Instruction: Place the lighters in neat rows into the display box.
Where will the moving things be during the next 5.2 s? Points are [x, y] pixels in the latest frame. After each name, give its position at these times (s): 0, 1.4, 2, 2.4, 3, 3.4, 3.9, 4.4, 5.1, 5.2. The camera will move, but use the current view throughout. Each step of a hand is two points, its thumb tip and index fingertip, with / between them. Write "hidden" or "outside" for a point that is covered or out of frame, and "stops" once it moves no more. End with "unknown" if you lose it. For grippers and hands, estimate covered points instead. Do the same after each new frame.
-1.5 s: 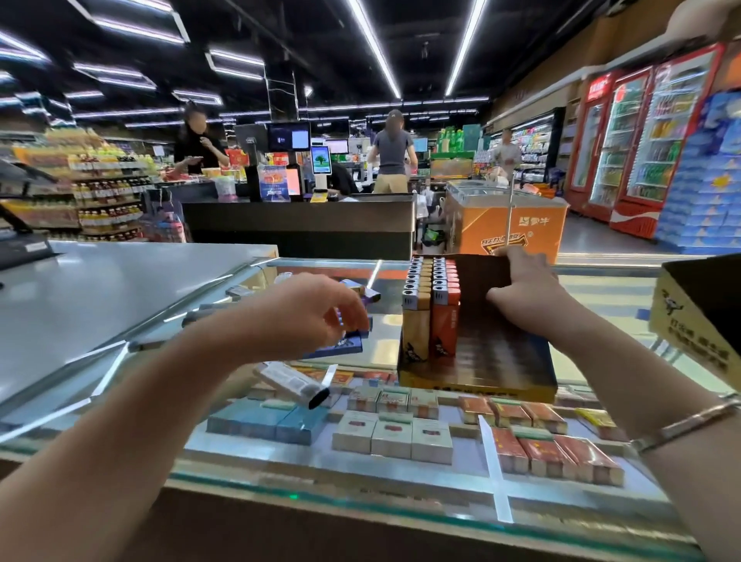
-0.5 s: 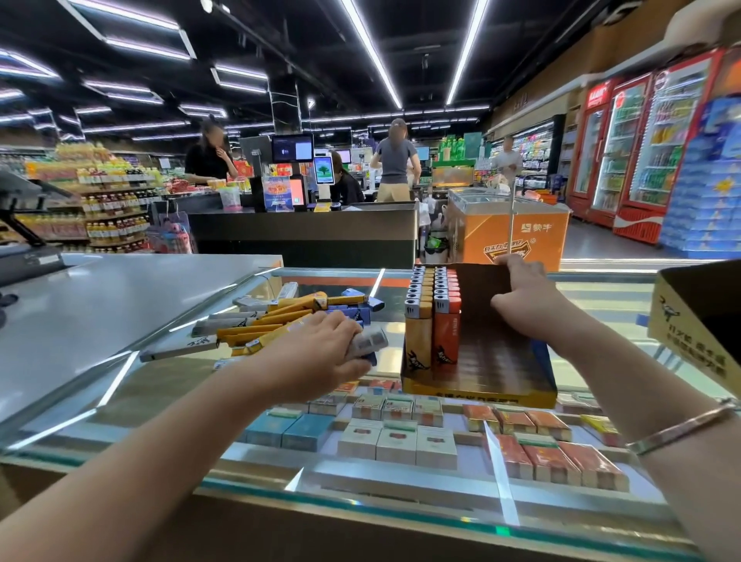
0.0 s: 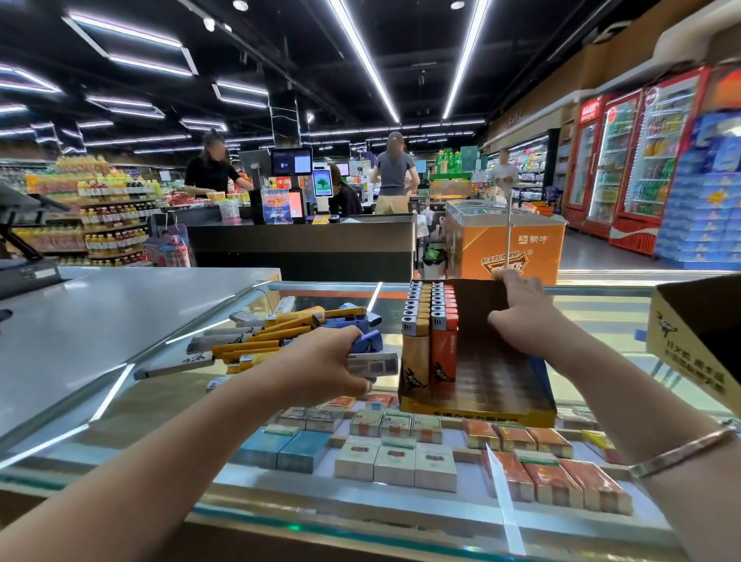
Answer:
grey lighter: [370, 365] [393, 252] [397, 267] [392, 265] [387, 261] [349, 238] [378, 246] [387, 243] [421, 256] [423, 254]
blue lighter: [366, 342] [490, 259] [467, 297] [463, 296] [465, 302] [464, 302] [464, 302] [464, 302] hidden hidden
blue lighter: hidden hidden [416, 258] [412, 258] [404, 252] [382, 248] [435, 245] [481, 293] [468, 310] [469, 308]
left hand: [374, 384]/[372, 357] [422, 257]/[420, 249] [425, 267]/[436, 266] [416, 267]/[422, 265] [413, 261]/[423, 255] [388, 234]/[383, 239] [412, 242]/[422, 253] [374, 227]/[401, 249] [420, 270]/[406, 238] [424, 268]/[401, 237]
right hand: [488, 315]/[487, 274] [507, 251]/[508, 232] [470, 287]/[453, 276] [469, 280]/[451, 273] [468, 287]/[458, 278] [481, 278]/[466, 263] [448, 264]/[456, 247] [486, 273]/[483, 257] [479, 292]/[458, 281] [482, 289]/[461, 273]

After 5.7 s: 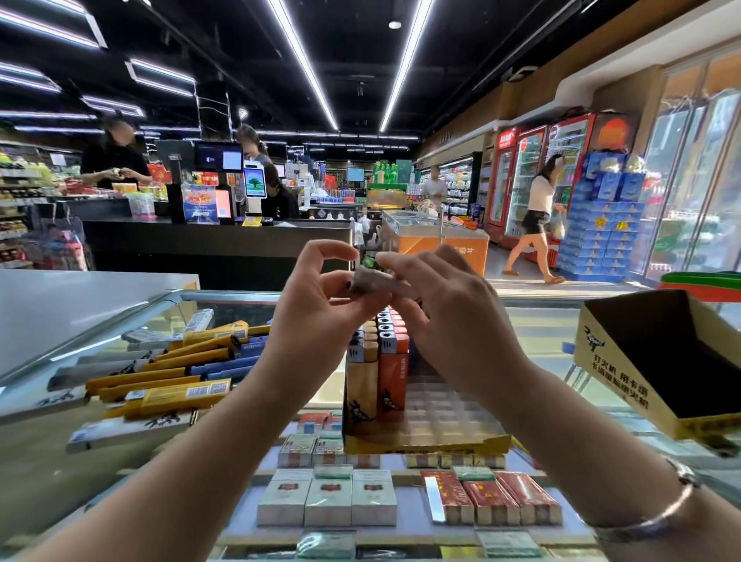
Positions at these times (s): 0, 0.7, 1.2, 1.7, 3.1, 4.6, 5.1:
grey lighter: [375, 282] [441, 303] [432, 325] [431, 326] [430, 325] [420, 327] [420, 327]
blue lighter: hidden hidden hidden hidden hidden [292, 381] [293, 346]
left hand: [392, 295]/[367, 254] [414, 323]/[423, 305] [411, 324]/[422, 315] [412, 324]/[422, 317] [410, 324]/[420, 317] [282, 391]/[290, 362] [291, 358]/[289, 356]
right hand: [390, 302]/[382, 254] [437, 283]/[438, 272] [436, 302]/[414, 292] [439, 300]/[421, 293] [436, 296]/[417, 283] [420, 335]/[416, 296] [419, 334]/[415, 296]

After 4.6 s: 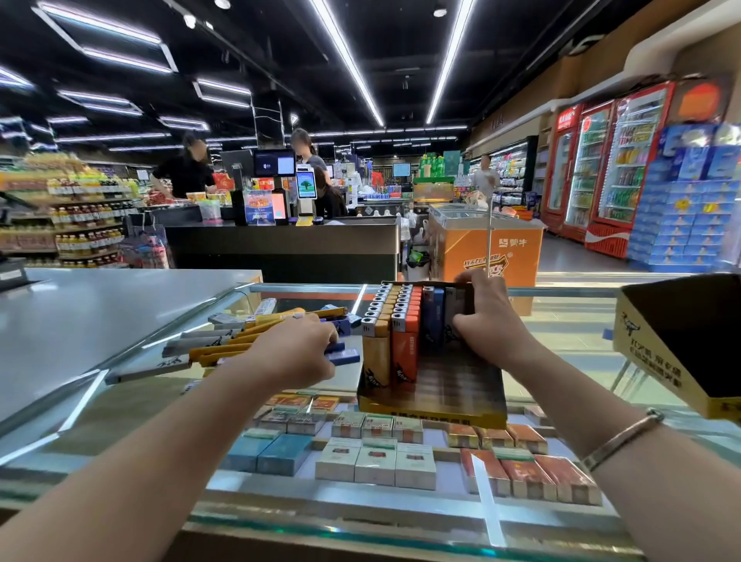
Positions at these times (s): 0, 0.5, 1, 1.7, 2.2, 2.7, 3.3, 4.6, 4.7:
blue lighter: hidden hidden hidden hidden [330, 297] [418, 264] [456, 250] [425, 323] [425, 323]
blue lighter: hidden hidden hidden hidden hidden [403, 255] [372, 265] [408, 261] [414, 260]
blue lighter: [343, 357] [343, 327] [331, 345] [349, 342] [322, 270] [375, 237] [334, 250] [358, 256] [361, 256]
left hand: [335, 364]/[341, 341] [341, 337]/[340, 335] [335, 358]/[336, 332] [362, 367]/[358, 339] [346, 264]/[339, 238] [412, 222]/[401, 211] [357, 230]/[352, 224] [393, 238]/[384, 241] [395, 236]/[389, 239]
right hand: [454, 318]/[450, 284] [454, 318]/[449, 284] [452, 317]/[450, 283] [451, 315]/[449, 283] [455, 302]/[457, 267] [401, 287]/[401, 249] [473, 241]/[478, 229] [414, 273]/[420, 256] [423, 269]/[426, 256]

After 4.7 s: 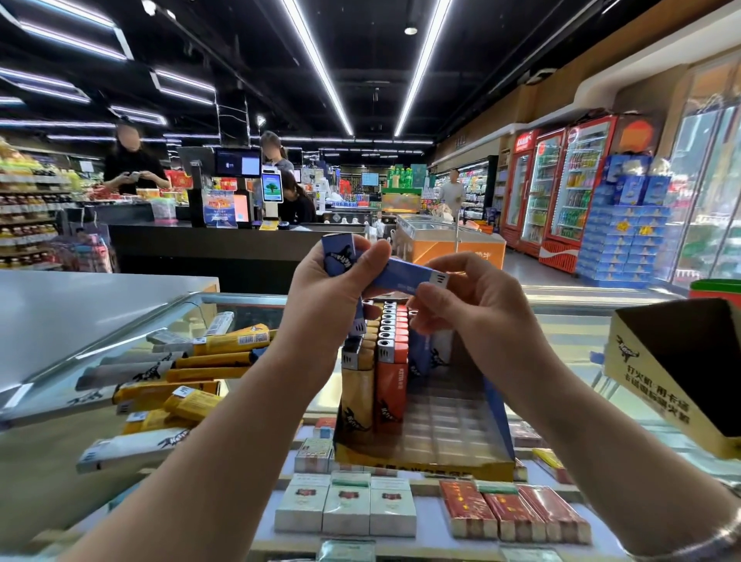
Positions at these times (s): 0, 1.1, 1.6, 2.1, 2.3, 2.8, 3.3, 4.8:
blue lighter: [408, 276] [421, 343] [420, 343] [421, 351] [421, 351] hidden hidden hidden
blue lighter: [343, 269] [343, 293] [356, 279] [425, 273] [457, 300] [422, 355] [421, 357] [415, 358]
yellow lighter: [197, 404] [197, 404] [197, 404] [197, 404] [197, 404] [197, 404] [197, 404] [241, 427]
left hand: [385, 246]/[376, 249] [316, 234]/[344, 260] [342, 232]/[353, 257] [405, 260]/[397, 263] [399, 293]/[397, 265] [403, 319]/[407, 308] [403, 317]/[403, 304] [206, 443]/[220, 441]
right hand: [416, 287]/[420, 271] [416, 320]/[409, 304] [417, 305]/[409, 295] [453, 263]/[453, 247] [466, 264]/[456, 246] [412, 330]/[402, 314] [409, 325]/[404, 307] [410, 312]/[418, 304]

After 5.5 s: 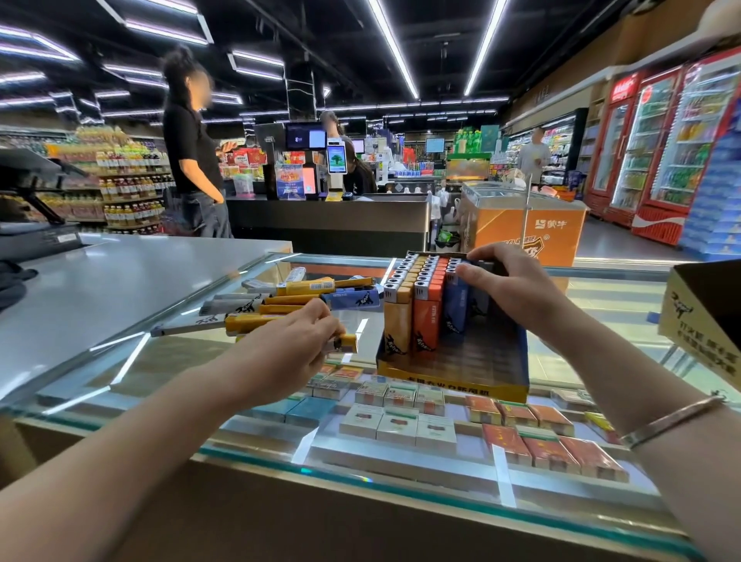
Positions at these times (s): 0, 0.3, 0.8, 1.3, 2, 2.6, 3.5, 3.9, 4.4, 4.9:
yellow lighter: [338, 343] [313, 299] [287, 321] [307, 330] [424, 227] [464, 194] [499, 277] [498, 282] stops
yellow lighter: hidden hidden hidden [277, 367] [390, 213] [387, 221] [434, 228] stops
grey lighter: hidden [301, 311] [273, 321] [299, 326] [377, 190] [372, 219] [408, 241] stops
left hand: [336, 349]/[352, 325] [312, 314]/[310, 300] [297, 348]/[289, 325] [325, 364]/[314, 342] [429, 187]/[410, 189] [392, 171]/[396, 181] [424, 198]/[425, 218] stops
right hand: [452, 265]/[462, 258] [451, 264]/[461, 258] [451, 265]/[461, 258] [473, 237]/[465, 263] [452, 237]/[453, 213] [475, 228]/[472, 203] [497, 262]/[498, 251] [499, 265]/[499, 255] [511, 257]/[497, 254] [499, 263]/[491, 251]

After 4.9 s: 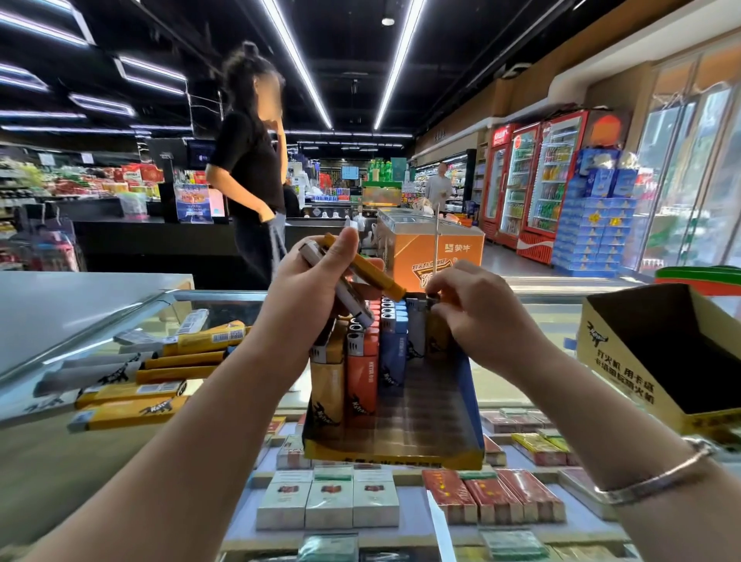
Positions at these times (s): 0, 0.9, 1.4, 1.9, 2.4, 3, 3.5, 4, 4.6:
yellow lighter: [368, 269] [368, 269] [378, 265] [427, 270] [421, 273] [439, 337] [440, 336] [441, 345] [441, 345]
grey lighter: [340, 287] [340, 286] [342, 284] [340, 277] [342, 279] [349, 277] [351, 279] [350, 259] [359, 263]
left hand: [359, 233]/[360, 255] [356, 231]/[353, 252] [368, 234]/[365, 257] [346, 229]/[355, 250] [349, 227]/[360, 247] [368, 250]/[369, 254] [356, 257]/[368, 252] [354, 231]/[354, 235] [361, 228]/[360, 257]
right hand: [434, 300]/[424, 288] [453, 298]/[431, 298] [388, 308]/[383, 270] [452, 257]/[450, 246] [449, 269]/[453, 261] [417, 309]/[434, 299] [428, 312]/[428, 308] [369, 304]/[377, 265] [380, 292]/[372, 252]

